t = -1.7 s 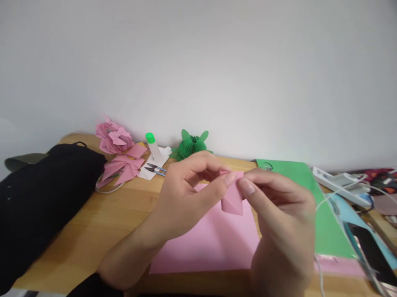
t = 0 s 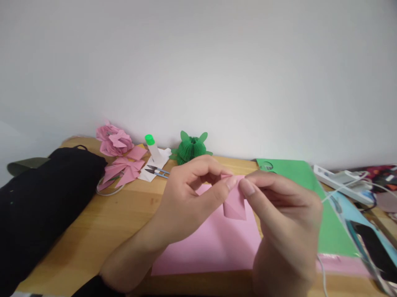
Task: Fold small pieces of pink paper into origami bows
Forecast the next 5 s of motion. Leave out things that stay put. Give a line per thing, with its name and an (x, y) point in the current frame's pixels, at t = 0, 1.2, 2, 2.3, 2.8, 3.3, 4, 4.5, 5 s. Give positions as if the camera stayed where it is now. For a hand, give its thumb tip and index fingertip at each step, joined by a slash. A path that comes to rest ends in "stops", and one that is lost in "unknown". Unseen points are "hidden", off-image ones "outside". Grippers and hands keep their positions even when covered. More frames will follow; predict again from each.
small pink origami paper: (235, 198) (241, 181) (242, 180) (243, 179) (245, 174) (247, 175) (243, 189) stops
left hand: (233, 178)/(234, 189) (231, 177)/(234, 188) (238, 181)/(240, 191) (232, 176)/(233, 185) (239, 177)/(237, 183) (231, 174)/(233, 183) (232, 187)/(236, 195) (232, 188)/(235, 198) (236, 187)/(236, 193)
right hand: (236, 185)/(239, 192) (244, 178)/(248, 186) (244, 180)/(248, 190) (246, 180)/(252, 191) (243, 182)/(248, 190) (247, 181)/(251, 190) (246, 187)/(246, 195) (252, 187)/(255, 198) (263, 183)/(263, 194)

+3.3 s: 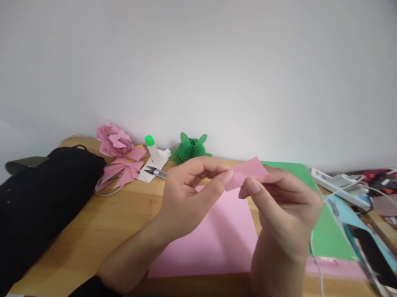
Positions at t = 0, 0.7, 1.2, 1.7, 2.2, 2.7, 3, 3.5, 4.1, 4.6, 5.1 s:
small pink origami paper: (243, 174) (240, 188) (240, 189) (242, 187) (242, 187) (241, 191) (243, 190) (246, 185) (253, 180) (245, 190) (237, 188)
left hand: (228, 173)/(230, 181) (229, 186)/(234, 194) (229, 187)/(232, 196) (233, 186)/(233, 192) (231, 184)/(233, 190) (235, 188)/(236, 196) (234, 188)/(241, 197) (224, 179)/(231, 191) (210, 167)/(219, 174) (237, 186)/(246, 192) (232, 182)/(235, 180)
right hand: (244, 180)/(247, 189) (243, 186)/(243, 193) (249, 186)/(251, 196) (259, 182)/(259, 193) (250, 186)/(252, 187) (246, 187)/(248, 195) (253, 188)/(254, 197) (261, 185)/(265, 191) (263, 182)/(265, 185) (252, 186)/(255, 193) (251, 186)/(254, 196)

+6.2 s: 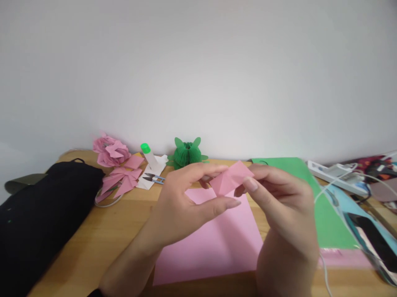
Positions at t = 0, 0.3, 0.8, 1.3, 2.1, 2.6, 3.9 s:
small pink origami paper: (231, 178) (232, 178) (227, 176) (226, 181) (234, 175) (228, 166) (224, 166)
left hand: (238, 196)/(234, 172) (231, 188)/(233, 173) (217, 175)/(229, 168) (217, 175)/(224, 175) (223, 176)/(222, 174) (214, 167)/(220, 174) (217, 176)/(224, 187)
right hand: (240, 179)/(238, 189) (234, 189)/(236, 188) (229, 181)/(229, 185) (240, 178)/(242, 172) (244, 180)/(249, 173) (237, 177)/(245, 175) (232, 172)/(231, 181)

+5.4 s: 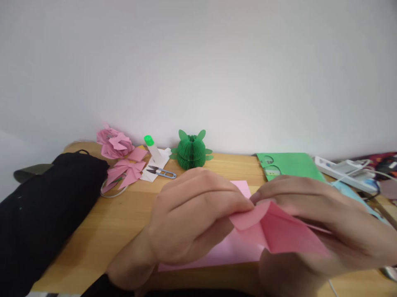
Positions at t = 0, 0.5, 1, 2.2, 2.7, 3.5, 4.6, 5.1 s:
small pink origami paper: (273, 228) (269, 226) (248, 203) (243, 173) (236, 174) (238, 179) (233, 180) (233, 183)
left hand: (241, 211)/(253, 211) (231, 204)/(254, 209) (224, 189)/(238, 200) (227, 171)/(241, 170) (228, 173)/(241, 166) (232, 177)/(246, 181) (228, 173)/(236, 193) (234, 175)/(244, 194)

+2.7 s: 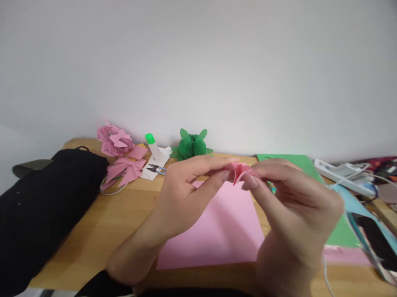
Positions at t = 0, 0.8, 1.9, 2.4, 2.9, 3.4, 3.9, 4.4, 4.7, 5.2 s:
small pink origami paper: (239, 172) (241, 177) (236, 179) (236, 181) (236, 174) (240, 176) (242, 173) (249, 170) (247, 172) (259, 186)
left hand: (231, 171)/(245, 165) (236, 175)/(249, 180) (231, 171)/(239, 191) (237, 174)/(247, 192) (244, 178)/(248, 184) (242, 178)/(244, 182) (240, 181)/(243, 195) (248, 189)/(250, 196) (243, 184)/(248, 197) (246, 193)/(256, 207)
right hand: (241, 177)/(246, 181) (239, 182)/(247, 183) (237, 177)/(247, 167) (238, 177)/(243, 176) (240, 170)/(245, 171) (244, 165)/(245, 170) (247, 164)/(249, 171) (254, 161)/(255, 170) (249, 167)/(251, 172) (245, 190)/(254, 194)

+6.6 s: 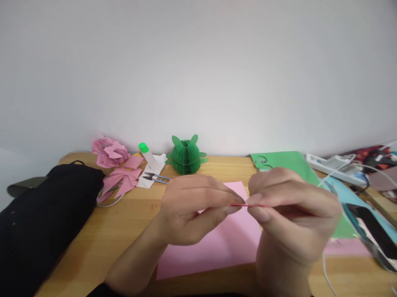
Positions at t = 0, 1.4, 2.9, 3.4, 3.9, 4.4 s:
small pink origami paper: (244, 205) (225, 183) (214, 183) (217, 192) (221, 192) (225, 188)
left hand: (239, 205)/(258, 214) (222, 177)/(229, 193) (228, 180)/(195, 199) (223, 180)/(209, 207) (220, 175)/(211, 206) (224, 177)/(209, 206)
right hand: (245, 203)/(251, 200) (227, 171)/(230, 182) (212, 187)/(228, 199) (213, 189)/(229, 214) (218, 189)/(236, 217) (227, 186)/(245, 211)

